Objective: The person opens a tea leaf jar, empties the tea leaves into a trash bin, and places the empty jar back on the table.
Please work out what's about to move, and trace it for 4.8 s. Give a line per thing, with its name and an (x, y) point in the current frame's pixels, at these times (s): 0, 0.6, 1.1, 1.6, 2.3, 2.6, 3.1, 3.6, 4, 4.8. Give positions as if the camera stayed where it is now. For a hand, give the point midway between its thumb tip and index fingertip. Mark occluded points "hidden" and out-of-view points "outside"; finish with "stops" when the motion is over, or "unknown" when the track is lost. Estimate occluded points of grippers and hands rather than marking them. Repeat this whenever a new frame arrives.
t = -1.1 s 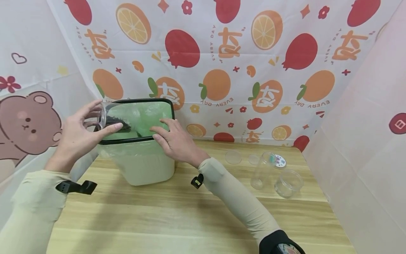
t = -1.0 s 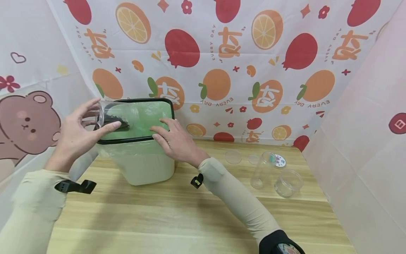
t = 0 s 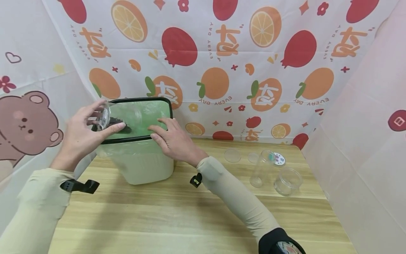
dark tea leaves: (118, 123) (121, 123) (122, 121) (124, 124) (127, 128) (130, 129) hidden hidden hidden hidden
left hand: (102, 112) (106, 111) (106, 110) (106, 109) (108, 111) (106, 110) (105, 110) (107, 110) (111, 111) (111, 111)

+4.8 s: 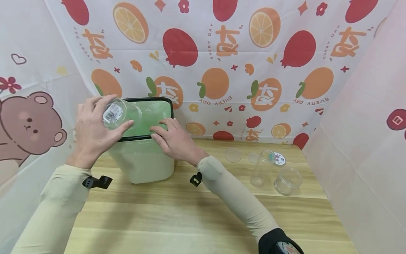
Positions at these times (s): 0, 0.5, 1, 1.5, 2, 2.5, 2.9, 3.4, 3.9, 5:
clear plastic tea jar with white label: (122, 115) (123, 115) (121, 112) (123, 113) (141, 117) (170, 129) (187, 145) (203, 158) (210, 166) (225, 171)
left hand: (113, 110) (114, 112) (107, 114) (106, 119) (124, 130) (153, 139) (171, 146) (191, 161) (199, 169) (216, 174)
right hand: (140, 134) (141, 132) (143, 128) (156, 116) (179, 111) (195, 120) (201, 135) (210, 156) (225, 167) (241, 177)

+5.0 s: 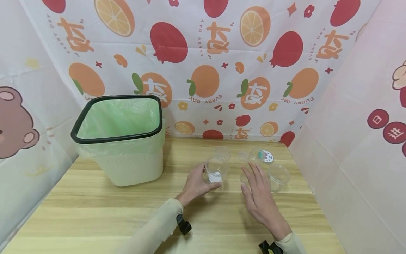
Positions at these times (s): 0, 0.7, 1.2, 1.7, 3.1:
clear plastic tea jar with white label: (216, 171) (221, 170) (223, 170) (225, 169) (226, 167)
left hand: (207, 174) (211, 173) (213, 172) (214, 171) (215, 169)
right hand: (233, 177) (237, 177) (242, 176) (245, 176) (254, 175)

